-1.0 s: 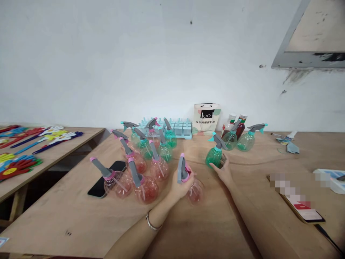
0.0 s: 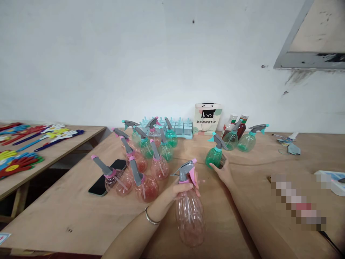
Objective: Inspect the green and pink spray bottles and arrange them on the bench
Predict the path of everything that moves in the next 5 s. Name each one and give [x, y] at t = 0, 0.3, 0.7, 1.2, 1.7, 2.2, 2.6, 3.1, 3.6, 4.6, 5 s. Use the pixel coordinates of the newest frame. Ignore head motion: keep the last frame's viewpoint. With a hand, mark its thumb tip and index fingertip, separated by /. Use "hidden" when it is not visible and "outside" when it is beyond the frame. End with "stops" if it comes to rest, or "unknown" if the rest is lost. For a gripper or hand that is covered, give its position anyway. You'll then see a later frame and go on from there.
pink spray bottle: [190, 211] [191, 208] [195, 185] [187, 161] [188, 144] [187, 139] stops
bright green spray bottle: [215, 155] [214, 156] [214, 157] [214, 157] [213, 158] [209, 159] [202, 163] [193, 175] [193, 177] [193, 201] [193, 205]
pale green spray bottle: [231, 138] [231, 138] [231, 138] [231, 138] [231, 138] [231, 138] [231, 138] [231, 138] [231, 138] [224, 160] [224, 161]
left hand: [192, 185]/[195, 184] [192, 185]/[199, 180] [198, 170]/[197, 161] [194, 161]/[181, 147] [193, 149]/[180, 141] [189, 147]/[180, 141] [200, 157]/[185, 143] [196, 166]/[181, 154] [192, 169]/[184, 155] [191, 176]/[197, 167] [191, 179]/[196, 173]
right hand: [210, 163]/[221, 154] [210, 163]/[220, 154] [210, 164]/[219, 154] [210, 164]/[219, 154] [209, 165]/[218, 155] [206, 167]/[213, 156] [200, 173]/[202, 159] [212, 163]/[217, 155] [235, 132]/[246, 132] [221, 158]/[228, 152] [221, 160]/[227, 154]

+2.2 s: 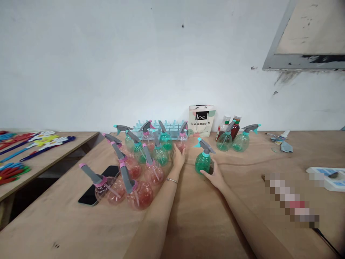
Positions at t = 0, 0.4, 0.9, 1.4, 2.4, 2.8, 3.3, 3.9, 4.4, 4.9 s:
bright green spray bottle: [204, 161] [196, 166] [185, 179] [183, 180] [175, 204] [178, 207] [180, 207] [187, 205] [187, 199] [181, 178]
pale green spray bottle: [225, 140] [225, 140] [225, 140] [225, 140] [219, 161] [219, 163] [215, 164] [211, 166] stops
left hand: [184, 149]/[175, 144] [194, 160]/[179, 146] [190, 169]/[175, 157] [186, 173]/[178, 158] [184, 180]/[191, 170] [185, 183]/[190, 176] [186, 184]/[192, 178] [185, 179]/[188, 177] [184, 175]/[187, 171] [187, 165]/[176, 153]
right hand: [201, 170]/[208, 158] [195, 176]/[197, 161] [207, 165]/[211, 157] [229, 133]/[239, 132] [216, 159]/[222, 153] [216, 161]/[221, 155] [213, 164]/[217, 157] [209, 165]/[214, 157] stops

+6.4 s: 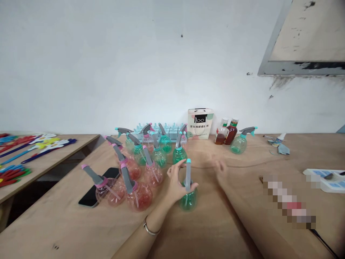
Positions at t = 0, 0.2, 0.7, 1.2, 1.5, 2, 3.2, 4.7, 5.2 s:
pale green spray bottle: [188, 196] [188, 196] [188, 196] [178, 198] [180, 190] [184, 195] [186, 189] [177, 175] [175, 175]
pale green spray bottle: [239, 142] [239, 142] [233, 147] [207, 174] [206, 173] [208, 172] [209, 174] [195, 205] [162, 240]
left hand: [197, 184]/[185, 161] [194, 188]/[188, 167] [191, 193]/[192, 169] [183, 174]/[188, 168] [182, 167]/[186, 164] [189, 169]/[189, 165] [189, 173]/[188, 164] [206, 205]/[202, 170] [167, 208]/[180, 194]
right hand: [218, 160]/[215, 157] [235, 142]/[251, 143] [228, 148]/[239, 147] [203, 179]/[210, 166] [202, 180]/[208, 167] [205, 179]/[210, 167] [205, 180]/[210, 167] unknown

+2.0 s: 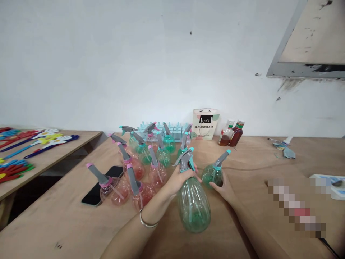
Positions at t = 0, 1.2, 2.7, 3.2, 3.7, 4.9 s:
pale green spray bottle: [193, 199] [194, 192] [186, 178] [184, 178] [197, 176] [209, 170]
pale green spray bottle: [213, 174] [214, 176] [209, 213] [174, 250] [180, 230] [190, 203]
left hand: [198, 172]/[197, 168] [196, 176]/[195, 166] [216, 211]/[212, 174] [178, 213]/[189, 198] [172, 190]/[186, 181] [186, 162]/[195, 166]

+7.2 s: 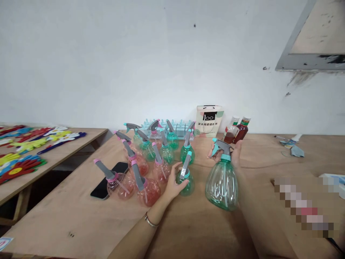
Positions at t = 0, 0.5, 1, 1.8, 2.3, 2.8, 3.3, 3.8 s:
pale green spray bottle: [222, 182] [215, 182] [222, 192] [214, 186] [238, 156] [244, 153] [247, 147] [248, 146]
pale green spray bottle: [185, 181] [185, 180] [185, 180] [185, 180] [186, 180] [188, 180] [189, 180] [193, 178]
left hand: [188, 179]/[182, 164] [188, 179]/[182, 164] [188, 179]/[183, 165] [187, 179]/[183, 166] [188, 180]/[184, 167] [193, 186]/[187, 170] [195, 189]/[187, 170] [201, 188]/[188, 170]
right hand: [241, 139]/[209, 141] [219, 148]/[212, 148] [221, 153]/[216, 156] [217, 154]/[211, 157] [239, 139]/[243, 136] [237, 149]/[255, 146] [239, 150]/[255, 151] [211, 177]/[214, 159]

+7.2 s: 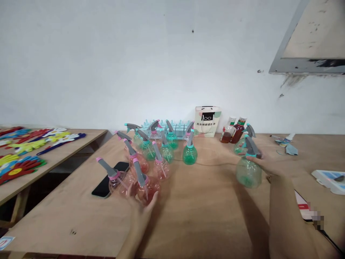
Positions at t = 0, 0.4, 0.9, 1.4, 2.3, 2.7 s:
pink spray bottle: [148, 189] [160, 192] [167, 196] [186, 184] [199, 175] [206, 184]
pale green spray bottle: [249, 169] [232, 156] [223, 143] stops
left hand: [155, 190]/[133, 182] [168, 198]/[154, 184] [171, 202]/[160, 185] [189, 191]/[177, 175] [177, 178]/[174, 168] [165, 167]/[149, 160]
right hand: [244, 156]/[243, 145] [230, 146]/[238, 138] [223, 135]/[236, 130] [192, 174]/[195, 151] [199, 160]/[191, 153] [211, 154]/[204, 159]

